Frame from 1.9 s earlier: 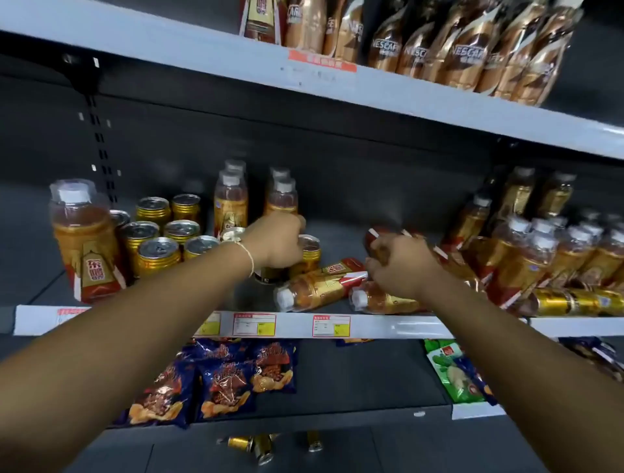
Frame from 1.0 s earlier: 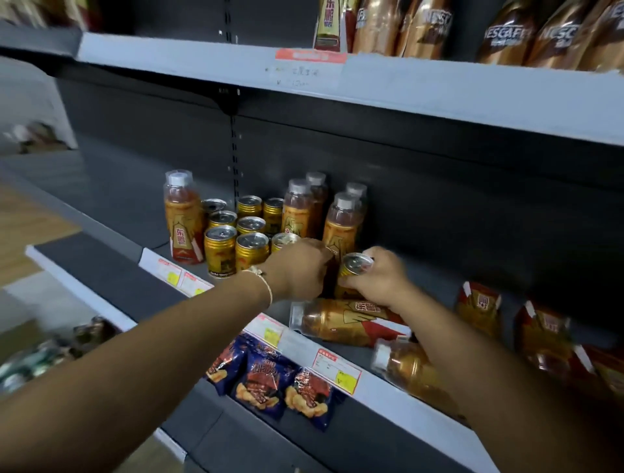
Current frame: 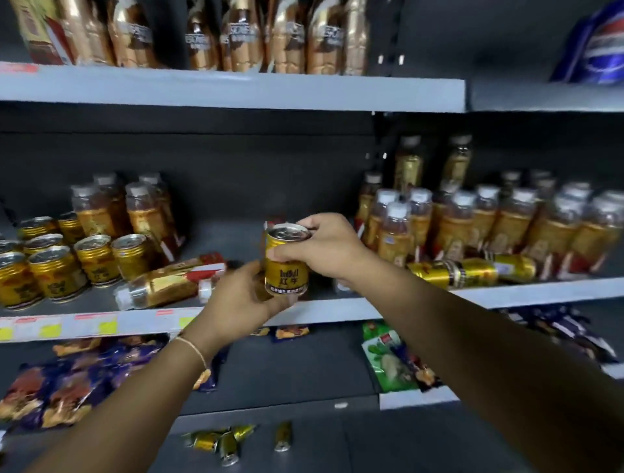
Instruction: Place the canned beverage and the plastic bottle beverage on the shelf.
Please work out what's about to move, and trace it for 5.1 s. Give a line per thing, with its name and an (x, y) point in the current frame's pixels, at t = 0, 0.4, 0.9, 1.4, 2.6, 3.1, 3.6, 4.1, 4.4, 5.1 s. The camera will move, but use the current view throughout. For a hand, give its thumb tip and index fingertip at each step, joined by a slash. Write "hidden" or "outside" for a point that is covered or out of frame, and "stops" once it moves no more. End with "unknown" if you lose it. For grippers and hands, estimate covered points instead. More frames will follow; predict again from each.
gold Red Bull can: (287, 259) (417, 284) outside outside outside outside outside outside outside hidden
orange drink plastic bottle: hidden (612, 229) (612, 229) (612, 229) (612, 229) outside outside outside (578, 258) (283, 300)
left hand: (298, 296)/(285, 274) (378, 307)/(373, 276) (550, 285)/(556, 284) (604, 283)/(598, 284) outside (622, 264)/(610, 263) outside/(619, 259) (585, 275)/(578, 264) (513, 282)/(505, 256) (221, 358)/(212, 318)
right hand: (267, 258)/(282, 249) (396, 279)/(404, 268) (612, 271)/(596, 259) outside (617, 208)/(615, 193) (623, 202)/outside outside outside (560, 228)/(573, 209) (262, 263)/(273, 240)

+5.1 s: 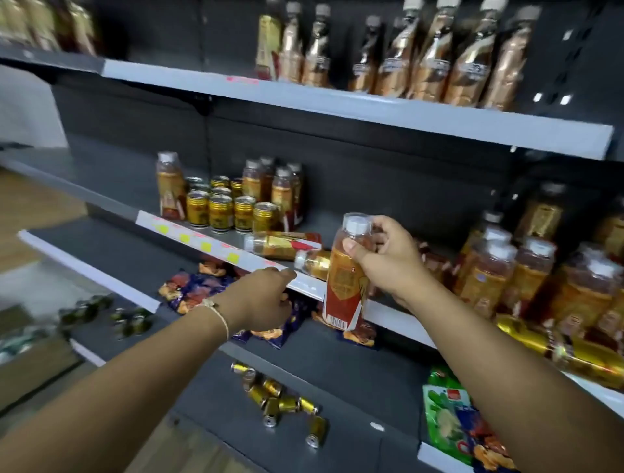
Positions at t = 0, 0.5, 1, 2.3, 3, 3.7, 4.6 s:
orange drink plastic bottle: (347, 273) (255, 220) (250, 185) (321, 196) (316, 198) (314, 194) (310, 197)
left hand: (290, 298)/(295, 271) (255, 253)/(250, 228) (259, 203)/(245, 188) (323, 211)/(309, 205) (323, 215)/(306, 209) (313, 212)/(306, 216) (243, 224)/(249, 220)
right hand: (342, 240)/(356, 225) (250, 193)/(258, 178) (244, 164)/(253, 150) (344, 191)/(345, 186) (338, 213)/(339, 208) (336, 217)/(337, 211) (256, 209)/(265, 202)

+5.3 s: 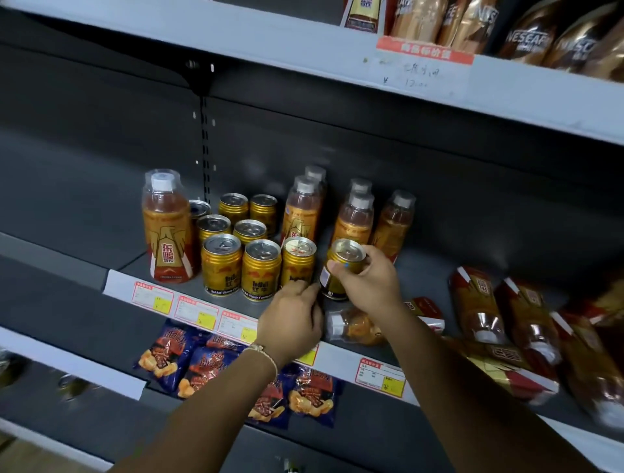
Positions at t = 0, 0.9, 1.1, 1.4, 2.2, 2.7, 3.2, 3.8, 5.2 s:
gold Red Bull can: (342, 268) outside outside outside outside outside outside outside hidden
left hand: (316, 305)/(320, 285) outside/(622, 371) outside outside outside outside outside outside outside
right hand: (328, 262)/(345, 254) outside outside outside outside outside outside outside outside

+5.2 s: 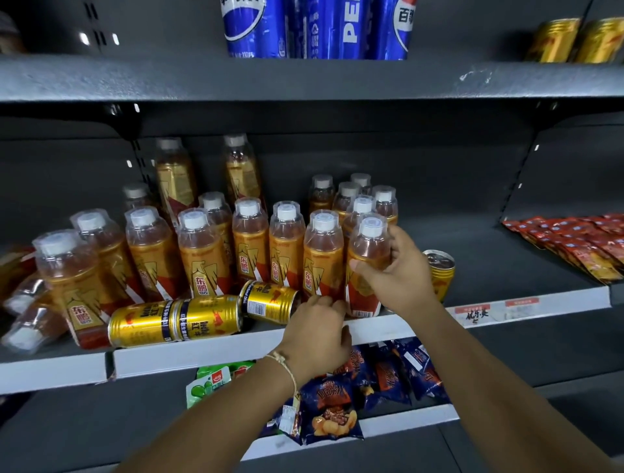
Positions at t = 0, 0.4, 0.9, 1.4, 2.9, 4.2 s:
orange drink plastic bottle: (368, 267) (378, 261) (277, 281) outside outside outside
left hand: (349, 324)/(346, 301) (375, 313)/(350, 289) (296, 348)/(270, 296) outside outside outside
right hand: (351, 264)/(372, 227) (357, 248)/(388, 211) (238, 269)/(281, 219) outside outside outside

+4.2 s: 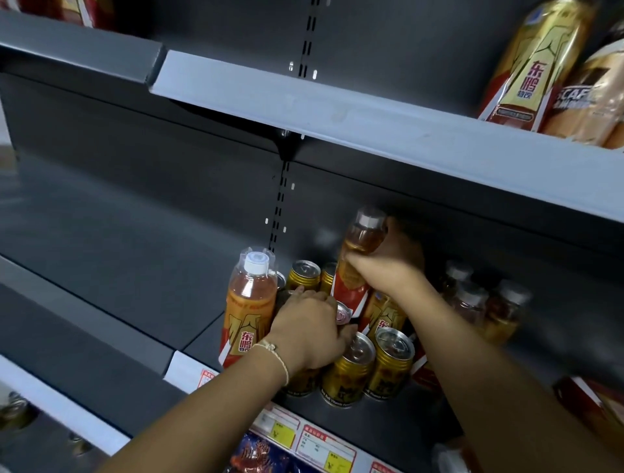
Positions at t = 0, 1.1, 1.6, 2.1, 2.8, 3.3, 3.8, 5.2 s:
orange drink plastic bottle: (358, 261) (353, 280) (357, 281) (357, 280) (357, 280) (357, 280) (357, 280) hidden
gold Red Bull can: (302, 380) (302, 380) (302, 380) (303, 366) (305, 349) (305, 351) (391, 448) hidden
left hand: (354, 323)/(332, 304) (353, 323)/(331, 302) (349, 316)/(332, 305) (329, 355)/(335, 314) (321, 379)/(286, 334) (321, 375)/(287, 334) outside/(378, 433) unknown
right hand: (337, 250)/(372, 227) (334, 278)/(361, 254) (337, 279)/(363, 253) (374, 283)/(386, 264) (331, 325)/(323, 307) (336, 336)/(319, 307) (474, 440)/(441, 393) unknown

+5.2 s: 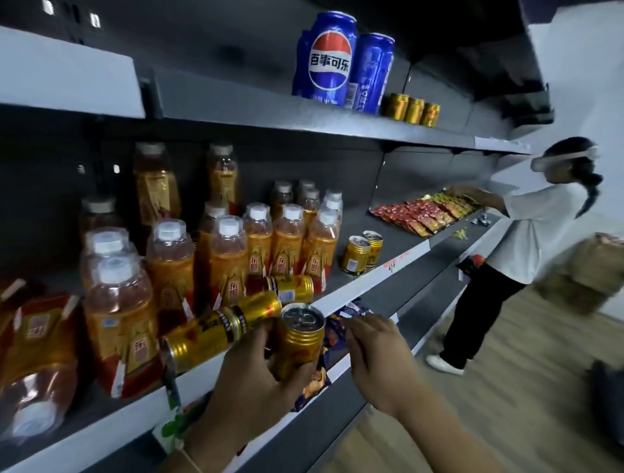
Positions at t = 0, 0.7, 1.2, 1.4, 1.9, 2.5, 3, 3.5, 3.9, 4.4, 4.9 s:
gold Red Bull can: (297, 341) (344, 280) (371, 263) (371, 254) (354, 255) (350, 259) (352, 257) (355, 269) (355, 269) (355, 269) hidden
orange drink plastic bottle: (319, 251) (319, 251) (319, 251) (319, 251) (319, 251) (319, 251) (319, 251) (322, 249) (321, 250) (333, 237) (202, 333)
left hand: (317, 366)/(299, 325) (356, 297)/(335, 269) (380, 275)/(360, 262) (364, 276)/(348, 264) (336, 278)/(324, 260) (328, 274)/(312, 263) (322, 274)/(308, 262) (318, 267)/(309, 256) (316, 271)/(306, 258) (301, 269)/(287, 245) (147, 387)/(133, 355)
right hand: (349, 333)/(339, 332) (345, 262)/(336, 257) (366, 253)/(368, 250) (361, 248)/(363, 242) (342, 250)/(339, 226) (337, 263)/(337, 231) (339, 261)/(339, 227) (320, 242)/(319, 213) (315, 241)/(318, 216) (323, 219)/(323, 201) (165, 330)/(166, 276)

